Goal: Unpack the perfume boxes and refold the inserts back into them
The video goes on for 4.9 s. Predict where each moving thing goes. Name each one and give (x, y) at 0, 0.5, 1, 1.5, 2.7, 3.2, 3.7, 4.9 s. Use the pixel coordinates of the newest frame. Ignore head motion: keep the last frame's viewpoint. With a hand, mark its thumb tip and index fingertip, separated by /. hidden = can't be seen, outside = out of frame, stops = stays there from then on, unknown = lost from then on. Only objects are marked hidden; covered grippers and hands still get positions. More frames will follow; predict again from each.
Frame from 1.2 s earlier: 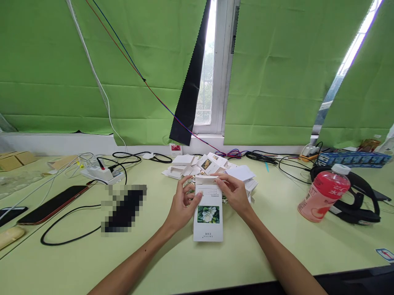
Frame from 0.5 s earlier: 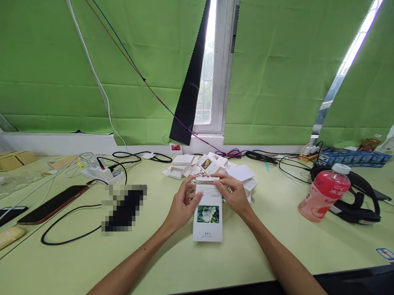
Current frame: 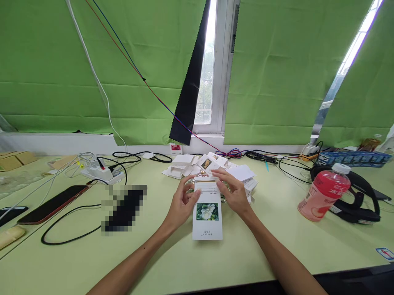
right hand: (218, 181)/(211, 175) (222, 174)/(212, 178) (217, 179)/(209, 182) (216, 180)/(209, 182) (216, 180)/(211, 186) (213, 185)/(210, 176) (213, 186)/(210, 176) (212, 186)/(209, 179)

